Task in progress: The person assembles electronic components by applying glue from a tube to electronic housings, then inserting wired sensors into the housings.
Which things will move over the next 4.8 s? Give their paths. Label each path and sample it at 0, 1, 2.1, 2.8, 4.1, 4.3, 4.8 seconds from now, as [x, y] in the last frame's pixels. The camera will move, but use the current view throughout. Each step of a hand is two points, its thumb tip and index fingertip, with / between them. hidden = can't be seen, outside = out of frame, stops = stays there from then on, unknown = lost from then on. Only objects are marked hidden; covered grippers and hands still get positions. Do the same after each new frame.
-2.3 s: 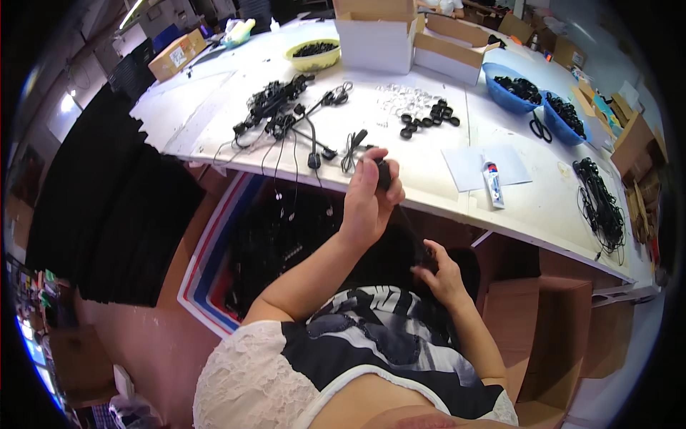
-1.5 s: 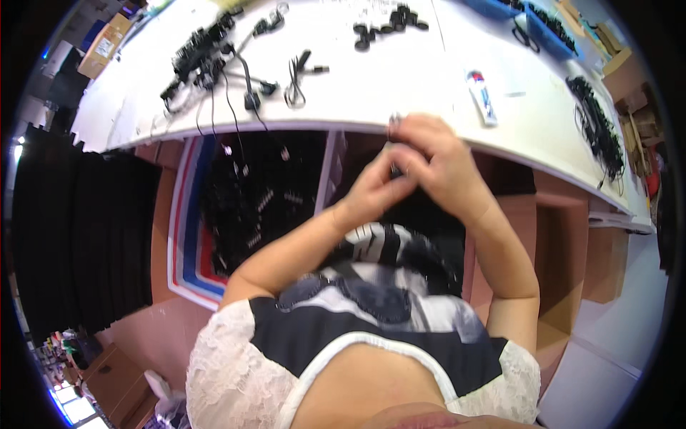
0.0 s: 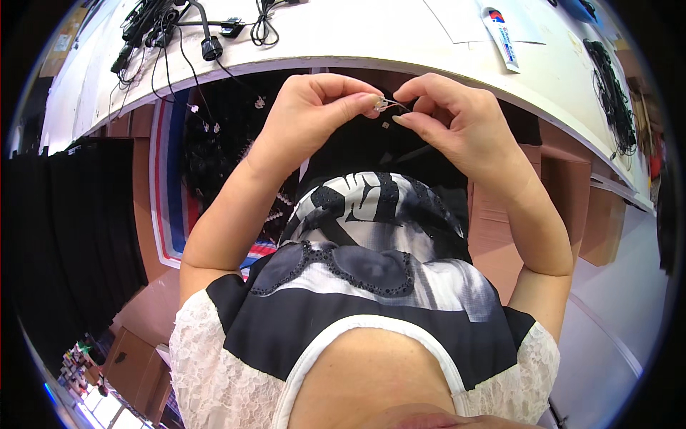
black gooseneck lamp housing with wired LED: [384, 105] [388, 106] [404, 81] [378, 67] [408, 56] [404, 43] [391, 40]
white glue tube: [501, 38] [501, 38] [501, 38] [501, 38] [475, 33] [468, 17] [440, 35]
left hand: [371, 102]/[376, 98] [383, 112]/[381, 111] [389, 87]/[395, 80] [394, 73]/[401, 68] [442, 71]/[440, 62] [442, 62]/[437, 55] [427, 48]/[424, 35]
right hand: [409, 121]/[410, 112] [405, 113]/[398, 99] [419, 83]/[414, 72] [434, 119]/[434, 112] [450, 58]/[446, 38] [451, 36]/[448, 34] [444, 33]/[439, 47]

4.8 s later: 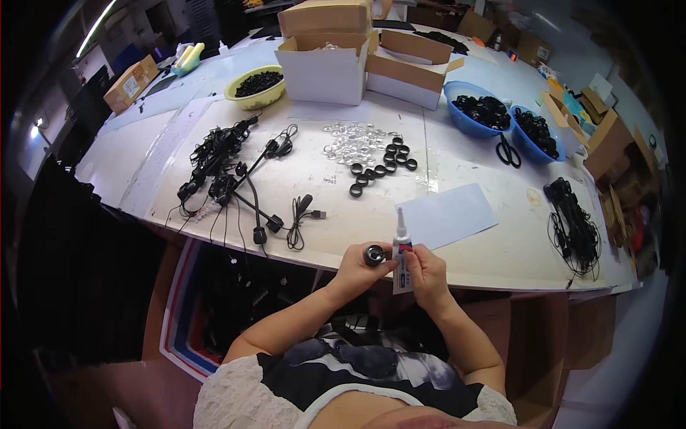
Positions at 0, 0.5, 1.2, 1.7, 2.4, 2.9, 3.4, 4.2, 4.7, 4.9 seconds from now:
black gooseneck lamp housing with wired LED: [374, 256] [367, 258] [372, 273] [381, 273] [377, 285] [379, 291] [385, 263] [365, 262] [369, 261] [405, 253]
white glue tube: [402, 257] [396, 278] [398, 288] [405, 292] [417, 314] [411, 327] [442, 287] [454, 227] [435, 249] [435, 249]
left hand: [395, 263]/[397, 250] [395, 266]/[395, 259] [397, 282]/[396, 277] [403, 289]/[404, 273] [390, 295]/[402, 286] [392, 301]/[402, 290] [399, 278]/[403, 266] [381, 283]/[385, 261] [383, 276]/[386, 244] [408, 273]/[412, 239]
right hand: [406, 253]/[404, 260] [402, 261]/[405, 265] [398, 276]/[407, 280] [409, 277]/[416, 286] [405, 293]/[411, 314] [394, 302]/[402, 322] [428, 268]/[431, 288] [456, 198]/[449, 209] [383, 315]/[384, 301] [374, 311]/[369, 307]

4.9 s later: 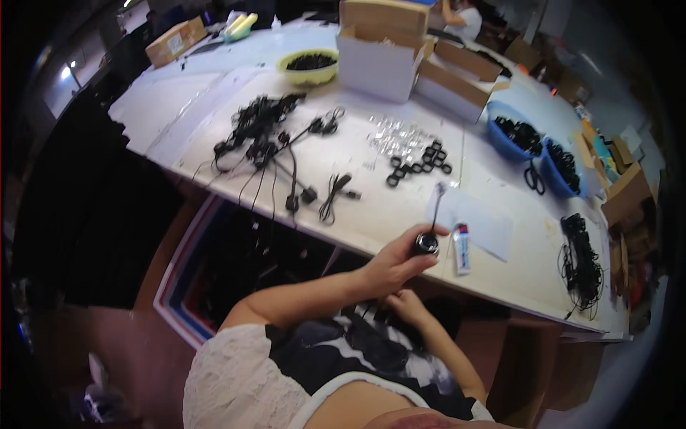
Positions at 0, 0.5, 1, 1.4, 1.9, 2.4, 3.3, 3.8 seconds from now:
black gooseneck lamp housing with wired LED: [426, 245] [409, 244] [404, 256] [363, 249] [364, 228] [374, 229] [380, 235] [383, 242]
small clear lens: hidden hidden hidden hidden [406, 136] [393, 207] [383, 234] [388, 240]
black ring cap: [392, 180] [392, 180] [392, 180] [392, 180] [392, 180] [392, 180] [392, 180] [406, 186]
left hand: [432, 260]/[440, 228] [426, 267]/[433, 233] [414, 273]/[427, 238] [370, 270]/[380, 233] [360, 237]/[378, 218] [369, 235]/[388, 225] [376, 242]/[387, 241] [382, 254]/[391, 245]
right hand: [382, 301]/[376, 297] [371, 299]/[369, 294] [381, 297]/[382, 290] [398, 154]/[399, 145] [408, 143]/[409, 143] [397, 211]/[402, 205] [391, 217]/[385, 201] [405, 193]/[409, 189]

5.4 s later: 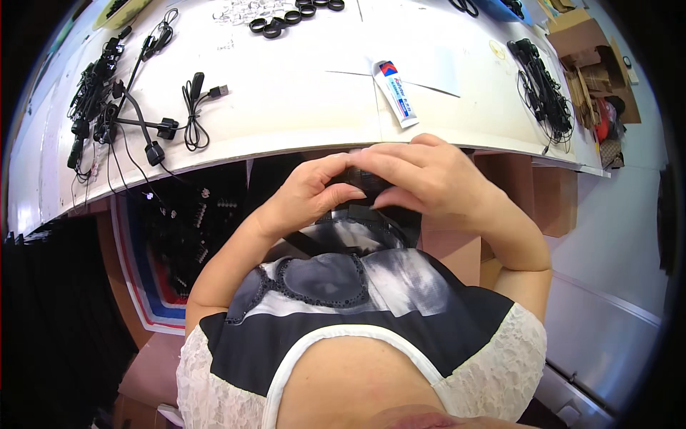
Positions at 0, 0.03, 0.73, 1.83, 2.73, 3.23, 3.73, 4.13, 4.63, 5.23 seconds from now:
black gooseneck lamp housing with wired LED: [359, 180] [359, 183] [364, 170] [371, 165] [355, 150] [385, 139] [413, 126] [436, 123] [431, 53] [568, 109]
black ring cap: [377, 182] [377, 186] [383, 167] [383, 163] hidden hidden hidden hidden [428, 10] hidden
left hand: [359, 193]/[369, 168] [359, 194]/[369, 169] [369, 184]/[376, 163] [365, 186]/[373, 163] [354, 162]/[342, 159] [363, 150]/[362, 146] [403, 132]/[392, 121] [420, 128]/[414, 122] [420, 50]/[437, 38] [308, 88]/[315, 67]
right hand: [376, 198]/[369, 156] [381, 195]/[368, 160] [398, 176]/[377, 152] [382, 192]/[388, 150] [376, 174]/[391, 157] [406, 165]/[416, 159] [436, 151]/[439, 156] [450, 153]/[456, 147] [433, 183]/[414, 173] unknown

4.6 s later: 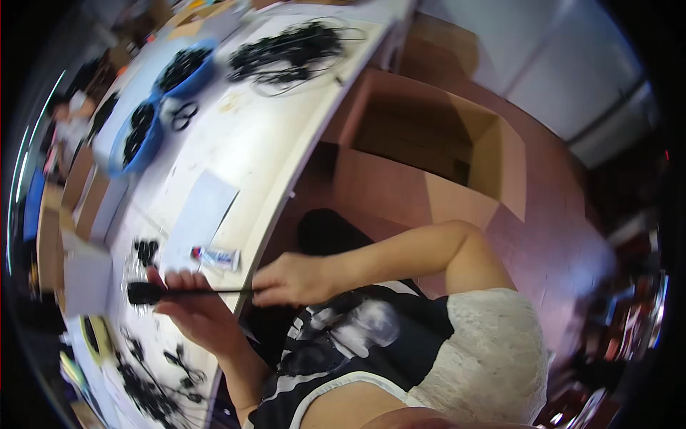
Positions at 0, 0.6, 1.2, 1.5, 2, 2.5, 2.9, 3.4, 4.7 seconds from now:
black gooseneck lamp housing with wired LED: [161, 293] [262, 66] [275, 62] hidden hidden hidden hidden hidden hidden
black gooseneck lamp housing with wired LED: [181, 397] [181, 397] [181, 397] [181, 397] [181, 397] [178, 385] [172, 380] [165, 385] [170, 378]
strip of small wired LED boards: hidden hidden hidden hidden [190, 422] [193, 428] [193, 425] [189, 420] [170, 418]
left hand: [155, 313]/[156, 270] [191, 327]/[182, 310] [205, 345]/[197, 333] [210, 371]/[200, 363] [197, 426]/[191, 426] outside [173, 428]/outside [194, 424]/[187, 425] [177, 419]/[175, 416]
right hand: [259, 301]/[257, 300] outside [271, 78]/[261, 76] [288, 60]/[283, 56] [182, 333]/[173, 337] [178, 385]/[180, 378] [168, 384]/[173, 381] [162, 392]/[157, 388] [170, 416]/[170, 413]

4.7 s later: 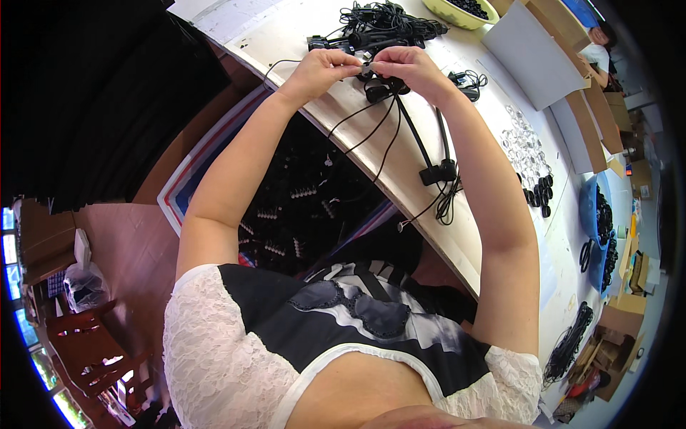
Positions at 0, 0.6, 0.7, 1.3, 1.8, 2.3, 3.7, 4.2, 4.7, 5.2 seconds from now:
strip of small wired LED boards: [364, 61] [361, 64] [364, 67] [353, 69] hidden hidden [337, 68] [338, 66] [333, 67] [331, 65]
left hand: [359, 71]/[360, 68] [357, 70]/[355, 67] [355, 70]/[354, 67] [351, 70]/[353, 69] [345, 64]/[347, 65] [348, 70]/[349, 72] [331, 76]/[330, 71] [334, 72]/[335, 70] [326, 65]/[332, 63] [324, 72]/[324, 71]
right hand: [372, 67]/[372, 67] [377, 66]/[382, 70] [378, 67]/[383, 70] [364, 62]/[370, 58] [354, 60]/[359, 65] [356, 67]/[358, 71] [345, 66]/[351, 62] [344, 65]/[350, 65] [338, 66]/[345, 66] [336, 62]/[340, 58]

